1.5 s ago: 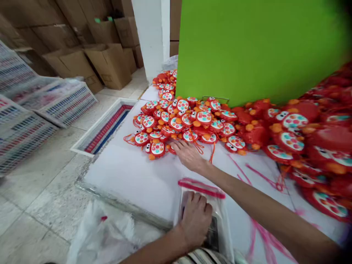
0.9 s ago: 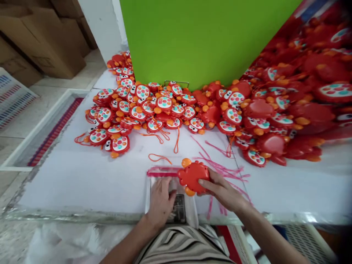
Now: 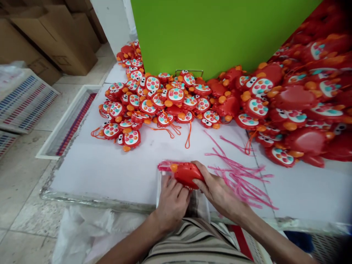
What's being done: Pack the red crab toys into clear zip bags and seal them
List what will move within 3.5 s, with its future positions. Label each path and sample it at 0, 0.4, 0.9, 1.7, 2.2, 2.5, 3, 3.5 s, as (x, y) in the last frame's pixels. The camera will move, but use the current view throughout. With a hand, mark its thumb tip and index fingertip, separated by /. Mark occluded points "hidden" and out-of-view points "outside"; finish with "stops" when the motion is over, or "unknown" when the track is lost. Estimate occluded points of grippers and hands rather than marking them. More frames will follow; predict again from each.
red crab toy: (187, 175) (188, 178) (188, 197) (185, 201) stops
left hand: (187, 192)/(189, 193) (166, 169)/(167, 166) (173, 172)/(173, 178) (172, 178)/(179, 180) (169, 176)/(171, 180) (171, 177)/(170, 179) (169, 177)/(169, 179) (165, 178)/(166, 183)
right hand: (196, 178)/(191, 163) (198, 179)/(193, 163) (191, 183)/(184, 182) (175, 175)/(171, 176) (241, 163)/(238, 164) (247, 188)/(248, 185) (200, 179)/(198, 176) (206, 182)/(201, 187)

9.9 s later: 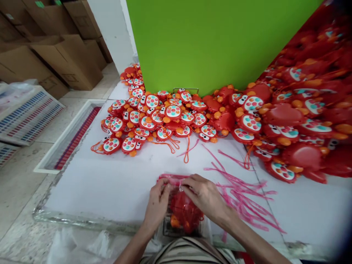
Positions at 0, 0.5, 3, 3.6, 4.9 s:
red crab toy: (185, 209) (184, 209) (190, 216) (187, 215) (12, 102)
clear zip bag: (183, 209) (183, 210) (189, 216) (184, 215) (18, 105)
left hand: (170, 184)/(174, 184) (171, 190)/(179, 191) (173, 190)/(173, 190) (172, 191)/(171, 193) (105, 161)/(104, 153)
right hand: (183, 186)/(178, 186) (184, 180)/(180, 182) (201, 192)/(198, 189) (198, 192)/(198, 194) (189, 138)/(187, 125)

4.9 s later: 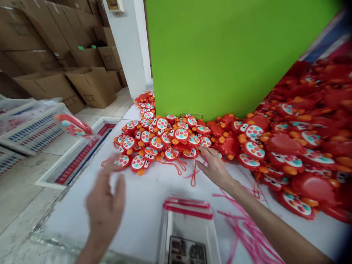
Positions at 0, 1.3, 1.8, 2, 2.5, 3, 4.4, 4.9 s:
red crab toy: (181, 135) (211, 215) (203, 206) (194, 208) (195, 211) (196, 241) (195, 246) (195, 243)
clear zip bag: (188, 236) (188, 236) (193, 237) (191, 238) (189, 225) (194, 235) (195, 238) (194, 236)
left hand: (126, 177)/(126, 169) (185, 228)/(186, 207) (189, 228)/(195, 226) (191, 231)/(195, 228) (169, 210)/(170, 207) (180, 207)/(181, 214) (179, 213)/(177, 216) (176, 213)/(175, 215)
right hand: (197, 160)/(195, 148) (216, 216)/(211, 205) (209, 213)/(204, 200) (202, 214)/(199, 198) (207, 217)/(202, 199) (204, 222)/(196, 219) (252, 249)/(258, 258) (207, 216)/(209, 220)

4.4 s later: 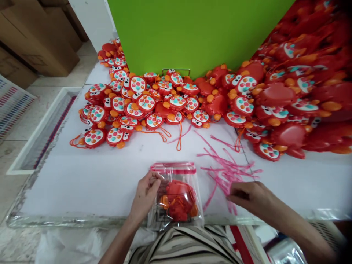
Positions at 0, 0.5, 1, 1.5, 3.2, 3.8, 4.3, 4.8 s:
red crab toy: (179, 201) (179, 198) (178, 202) outside hidden hidden hidden hidden
red crab toy: (177, 102) (177, 102) (177, 102) (177, 102) (183, 170) (176, 174) (176, 187) (177, 203)
clear zip bag: (177, 200) (176, 198) (176, 202) outside hidden hidden hidden hidden
clear zip bag: hidden hidden hidden (170, 196) (175, 198) (170, 198) (173, 204) (172, 204)
left hand: (163, 178)/(162, 181) (160, 178)/(159, 180) (159, 186)/(154, 189) (120, 159)/(116, 148) (173, 188)/(178, 184) (153, 177)/(156, 173) (162, 172)/(165, 176) (166, 179)/(174, 177)
right hand: (228, 192)/(231, 196) (191, 175)/(192, 178) (203, 179)/(197, 187) (186, 113)/(182, 100) (192, 173)/(189, 159) (186, 178)/(184, 163) unknown

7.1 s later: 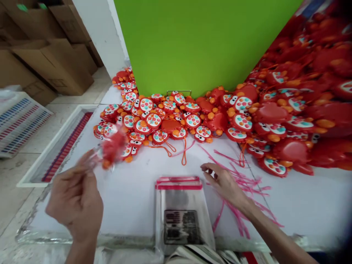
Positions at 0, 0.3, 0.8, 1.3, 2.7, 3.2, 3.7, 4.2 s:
red crab toy: (96, 139) (71, 117) hidden hidden hidden hidden hidden hidden
red crab toy: (178, 133) (178, 133) (173, 162) (188, 180) (198, 203) (185, 189) (189, 193) (187, 206)
clear zip bag: (96, 138) (71, 116) hidden hidden hidden hidden hidden hidden
right hand: (205, 172)/(201, 169) (180, 139)/(176, 129) (184, 161)/(175, 155) (193, 181)/(191, 173) (208, 209)/(201, 195) (191, 197)/(189, 181) (198, 200)/(195, 185) (193, 204)/(190, 198)

